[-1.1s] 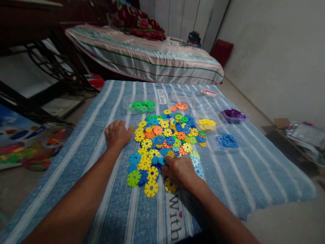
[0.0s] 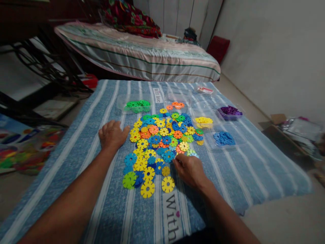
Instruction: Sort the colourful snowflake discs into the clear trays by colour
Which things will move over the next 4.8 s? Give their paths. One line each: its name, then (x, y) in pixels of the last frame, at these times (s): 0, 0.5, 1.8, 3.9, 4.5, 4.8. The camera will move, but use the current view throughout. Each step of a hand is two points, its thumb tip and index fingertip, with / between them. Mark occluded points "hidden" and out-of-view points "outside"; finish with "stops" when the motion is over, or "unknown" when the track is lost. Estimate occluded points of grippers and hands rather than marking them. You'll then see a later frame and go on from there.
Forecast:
right hand: (174, 161)/(177, 167) (164, 167)/(164, 164) (166, 173)/(168, 169) unknown

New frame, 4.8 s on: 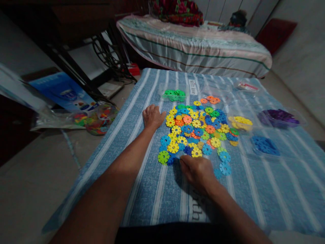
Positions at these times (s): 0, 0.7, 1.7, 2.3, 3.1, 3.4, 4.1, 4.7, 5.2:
small navy snowflake disc: (170, 161) (170, 161) (169, 161) (176, 165) stops
right hand: (184, 162)/(183, 165) (213, 148)/(211, 148) (171, 165)/(170, 155) (196, 158)/(195, 158) (185, 158)/(183, 154) (180, 156)/(176, 150) unknown

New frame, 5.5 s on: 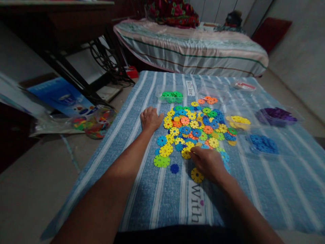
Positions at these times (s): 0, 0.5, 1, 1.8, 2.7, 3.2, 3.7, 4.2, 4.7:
blue snowflake disc: (179, 147) (179, 147) (179, 149) (255, 132) hidden hidden hidden hidden hidden
left hand: (162, 115)/(157, 112) (162, 115)/(157, 113) (162, 114)/(157, 112) (161, 112)/(155, 109) (161, 109)/(154, 108) (161, 109)/(154, 106) (160, 111)/(154, 109) stops
right hand: (191, 154)/(193, 159) (183, 158)/(185, 159) (182, 153)/(181, 150) (258, 132)/(251, 132) (211, 123)/(208, 129) (252, 129)/(248, 129) (247, 136)/(242, 136) (215, 137)/(215, 144) (207, 129)/(204, 132)

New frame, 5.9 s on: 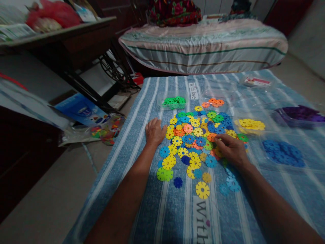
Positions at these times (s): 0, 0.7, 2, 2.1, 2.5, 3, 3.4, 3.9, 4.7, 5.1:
yellow snowflake disc: hidden hidden hidden hidden hidden hidden hidden (180, 154) (247, 115) hidden
right hand: (215, 140)/(214, 141) (209, 143)/(209, 144) (194, 156)/(196, 150) (190, 158)/(191, 152) (181, 168)/(180, 166) (166, 166)/(169, 161) (169, 167)/(172, 160) (178, 163)/(178, 162) (254, 116)/(248, 122) (217, 150)/(215, 152)

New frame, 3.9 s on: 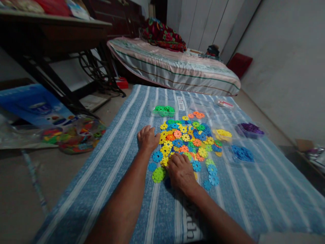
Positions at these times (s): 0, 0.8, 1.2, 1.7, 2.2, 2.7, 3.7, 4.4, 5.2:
large yellow snowflake disc: (191, 186) (191, 186) (191, 186) (191, 186) (191, 186) (191, 186) (236, 128) hidden hidden
yellow snowflake disc: (170, 158) (222, 125) hidden hidden hidden hidden hidden hidden hidden
yellow snowflake disc: hidden hidden (199, 154) (214, 140) (229, 125) hidden hidden hidden hidden
right hand: (168, 166)/(167, 166) (227, 125)/(223, 130) (201, 154)/(200, 155) (204, 151)/(203, 157) (231, 126)/(229, 128) (195, 180)/(197, 180) (233, 135)/(233, 136) (197, 177)/(198, 178) (193, 163)/(193, 167)

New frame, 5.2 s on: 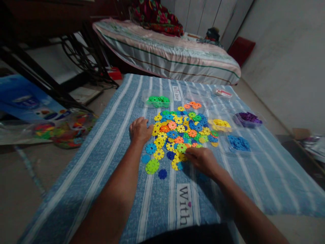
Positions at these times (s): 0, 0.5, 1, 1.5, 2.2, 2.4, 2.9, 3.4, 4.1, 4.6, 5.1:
large yellow snowflake disc: (176, 165) (177, 164) (176, 164) (191, 146) hidden hidden hidden hidden hidden hidden hidden
large yellow snowflake disc: hidden hidden hidden (181, 162) (180, 162) (181, 162) (203, 140) hidden hidden hidden hidden
small yellow snowflake disc: hidden hidden hidden hidden hidden hidden (184, 159) (184, 159) (188, 154) (208, 136) hidden
right hand: (187, 155)/(187, 158) (179, 168)/(177, 157) (179, 165)/(180, 166) (195, 146)/(194, 148) (181, 167)/(182, 160) (181, 166)/(183, 162) (205, 142)/(204, 145) (190, 157)/(191, 159) (191, 157)/(191, 161) (208, 137)/(206, 137) (182, 158)/(177, 152)

